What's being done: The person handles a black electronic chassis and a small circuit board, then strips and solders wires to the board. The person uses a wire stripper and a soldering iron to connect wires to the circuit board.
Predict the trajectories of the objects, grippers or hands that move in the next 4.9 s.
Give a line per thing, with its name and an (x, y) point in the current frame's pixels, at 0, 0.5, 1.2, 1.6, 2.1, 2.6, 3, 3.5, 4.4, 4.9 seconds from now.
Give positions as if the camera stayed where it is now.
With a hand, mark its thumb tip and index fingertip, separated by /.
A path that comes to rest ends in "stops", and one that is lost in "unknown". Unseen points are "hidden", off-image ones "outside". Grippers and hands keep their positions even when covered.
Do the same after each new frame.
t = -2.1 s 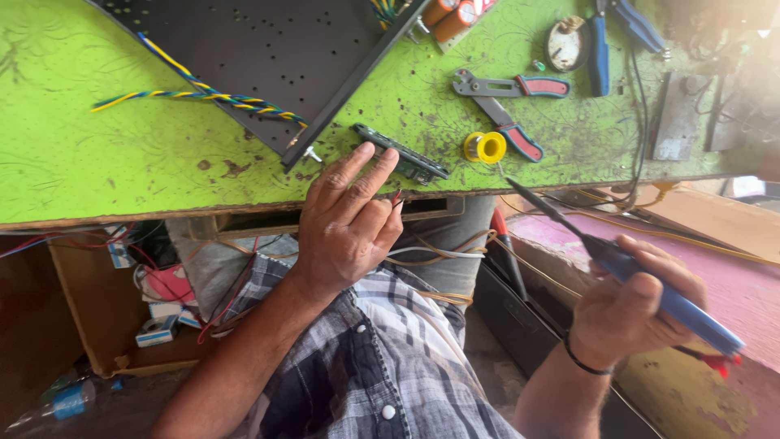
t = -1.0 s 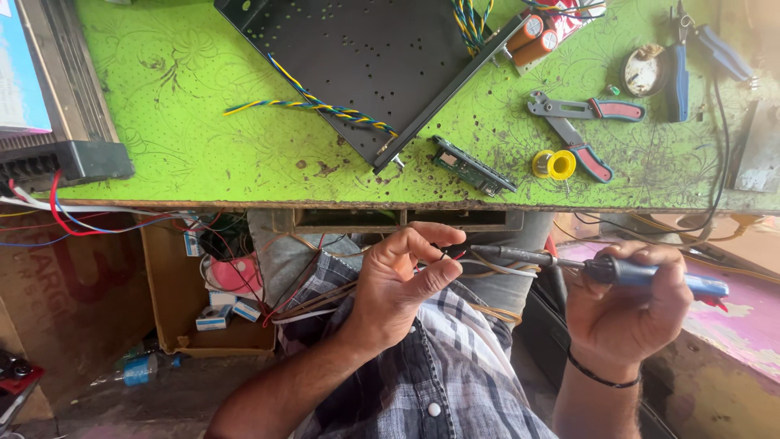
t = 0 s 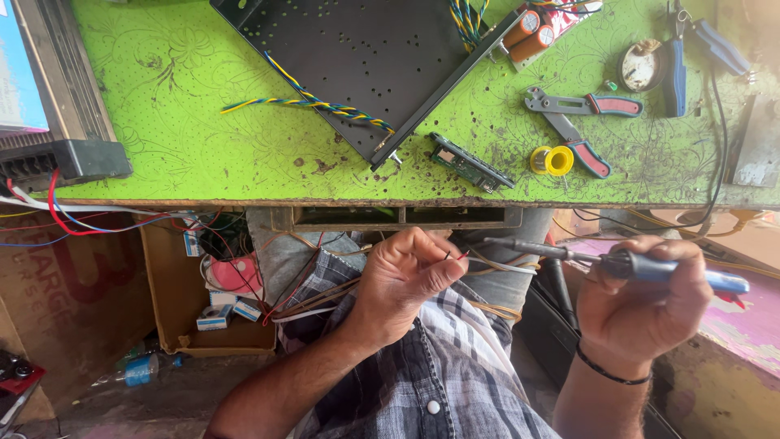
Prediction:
blue-handled soldering iron: (622, 265) (608, 274) (610, 274) (707, 286) (661, 295) (625, 272) (612, 263) (607, 257) stops
thin red and black wire pair: (456, 255) hidden hidden (461, 214) (466, 196) stops
left hand: (455, 274)/(447, 270) (461, 284)/(449, 290) (462, 284)/(454, 287) (463, 226)/(448, 215) (471, 203)/(449, 204) (471, 198)/(445, 211) stops
right hand: (700, 270)/(657, 273) (689, 276)/(650, 277) (696, 275)/(653, 276) outside/(751, 300) (745, 341)/(723, 309) (684, 308)/(691, 280) (658, 285)/(655, 268) (651, 279)/(651, 260) (647, 274)/(648, 254) (650, 272)/(648, 254)

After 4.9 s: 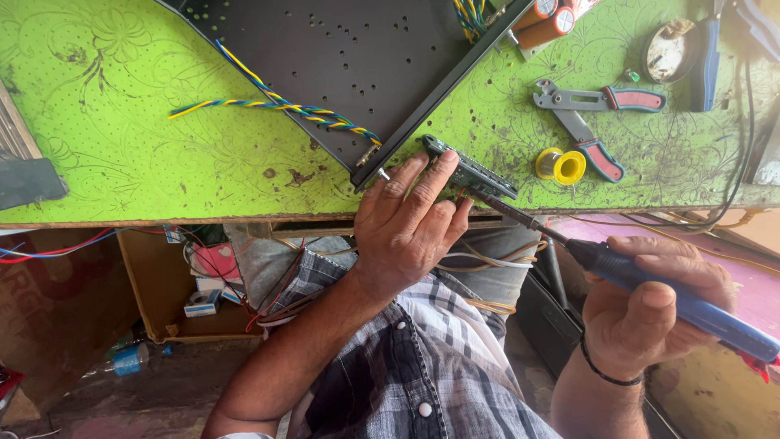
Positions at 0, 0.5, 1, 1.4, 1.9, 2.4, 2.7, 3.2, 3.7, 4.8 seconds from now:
blue-handled soldering iron: (613, 266) (633, 275) (619, 267) (616, 261) (621, 266) (627, 273) (654, 287) (669, 285) (665, 286) (641, 263)
left hand: (468, 199)/(439, 212) (465, 198)/(439, 214) (466, 198)/(439, 213) (468, 197)/(440, 213) (468, 197)/(439, 215) (468, 197)/(439, 212) (474, 201)/(449, 203) (460, 208)/(450, 191) stops
right hand: (663, 293)/(660, 267) (697, 311)/(691, 280) (671, 299)/(668, 270) (667, 290)/(660, 263) (675, 300)/(674, 270) (687, 310)/(689, 277) (730, 340)/(731, 307) (766, 349)/(741, 306) (755, 348)/(737, 301) (704, 298)/(712, 270)

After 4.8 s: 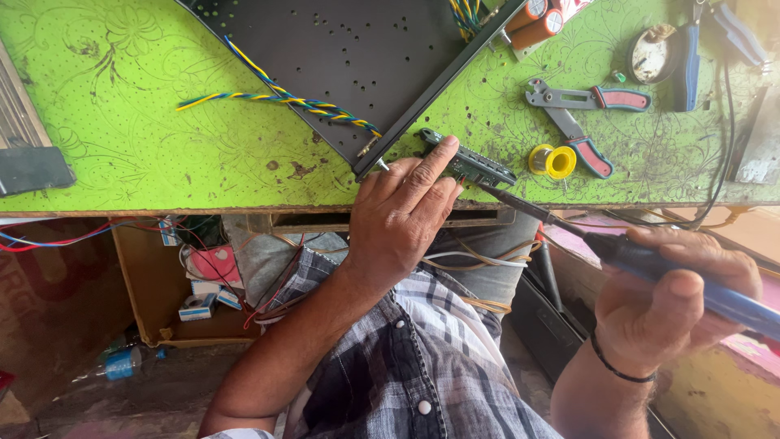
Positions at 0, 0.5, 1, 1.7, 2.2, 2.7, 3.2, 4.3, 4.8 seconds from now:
blue-handled soldering iron: (630, 256) (628, 234) (625, 228) (636, 237) (644, 251) hidden hidden hidden hidden
small green circuit board with black faceplate: (468, 162) (471, 160) (473, 160) (474, 160) (473, 161) (453, 160) (458, 155) (419, 247) (425, 252)
left hand: (457, 192)/(448, 182) (459, 193)/(450, 183) (460, 194)/(451, 185) (461, 195)/(453, 185) (461, 196)/(455, 184) (451, 185)/(442, 175) (453, 181)/(441, 173) (408, 287)/(404, 280) (419, 311)/(408, 297)
right hand: (690, 287)/(698, 261) (693, 256)/(684, 235) (685, 244)/(674, 224) (707, 254)/(702, 232) (724, 279)/(709, 254) unknown

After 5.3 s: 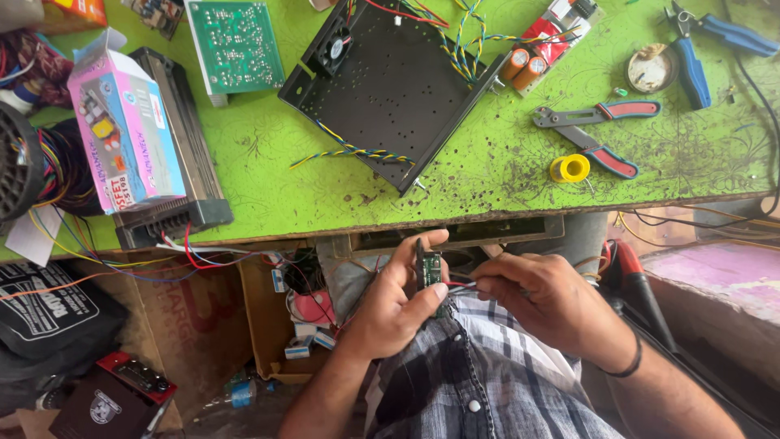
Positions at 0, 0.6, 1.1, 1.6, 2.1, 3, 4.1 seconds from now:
small green circuit board with black faceplate: (429, 271) (444, 269) (440, 268) (443, 281) (439, 265) (443, 264) (437, 298)
thin red and black wire pair: (462, 287) (460, 279) (456, 280) (467, 270) (471, 286) (466, 277) (464, 292)
left hand: (444, 290)/(446, 239) (452, 292)/(458, 244) (458, 297)/(456, 244) (459, 290)/(451, 259) (458, 286)/(448, 253) (463, 286)/(456, 245) (462, 309)/(452, 274)
right hand: (482, 287)/(476, 272) (471, 288)/(463, 271) (466, 288)/(459, 275) (469, 281)/(467, 282) (490, 292)/(501, 266) (477, 278)/(472, 279) (463, 300)/(479, 277)

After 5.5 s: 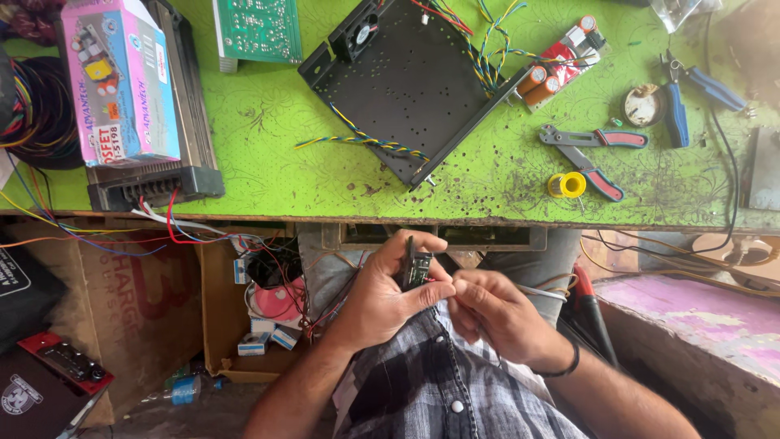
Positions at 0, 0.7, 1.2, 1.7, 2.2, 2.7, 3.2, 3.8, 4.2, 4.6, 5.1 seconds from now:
small green circuit board with black faceplate: (416, 267) (376, 262) (409, 275) (398, 263) (379, 270) (415, 278) (410, 277) (413, 279) (349, 258) (411, 285) (411, 279)
thin red and black wire pair: (456, 287) (463, 280) (469, 301) (434, 274) (461, 275) (448, 285) (447, 282) (447, 281) (424, 276) (448, 288) (445, 279)
left hand: (450, 293)/(439, 250) (424, 281)/(407, 259) (446, 291)/(429, 262) (440, 277)/(423, 257) (424, 283)/(412, 257) (456, 292)/(442, 261) (454, 286)/(440, 263) (451, 285)/(436, 266) (414, 270)/(398, 252) (453, 296)/(441, 273) (450, 286)/(437, 273)
right hand: (469, 286)/(452, 294) (520, 257)/(499, 271) (458, 295)/(449, 290) (453, 286)/(454, 279) (529, 253)/(519, 272) (462, 298)/(459, 284) (472, 284)/(463, 284) (469, 282)/(465, 303) (510, 255)/(503, 257) (469, 286)/(462, 303) (466, 291)/(460, 291)

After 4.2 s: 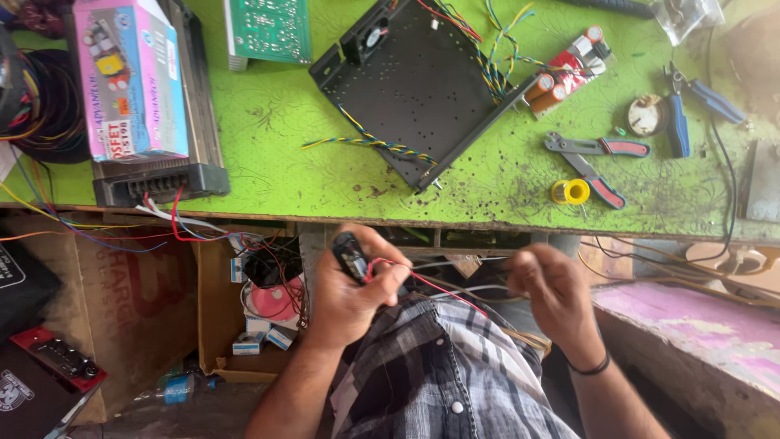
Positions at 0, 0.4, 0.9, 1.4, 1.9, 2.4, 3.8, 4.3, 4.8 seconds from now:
small green circuit board with black faceplate: (353, 259) (414, 287) (414, 281) (415, 282) (406, 281) (401, 281) (419, 288) stops
thin red and black wire pair: (427, 278) (450, 291) (448, 282) (449, 287) (444, 287) (441, 284) (474, 315) (475, 312) (461, 301)
left hand: (418, 272)/(402, 254) (456, 298)/(445, 275) (452, 289)/(440, 276) (451, 289)/(436, 274) (451, 286)/(435, 273) (444, 286)/(430, 269) (456, 305)/(449, 270) stops
right hand: (512, 260)/(505, 261) (471, 290)/(464, 306) (469, 294)/(462, 294) (471, 293)/(465, 299) (469, 287)/(466, 293) (470, 286)/(476, 275) (472, 289)/(459, 310) (467, 284)/(457, 303) (461, 293)/(451, 303)

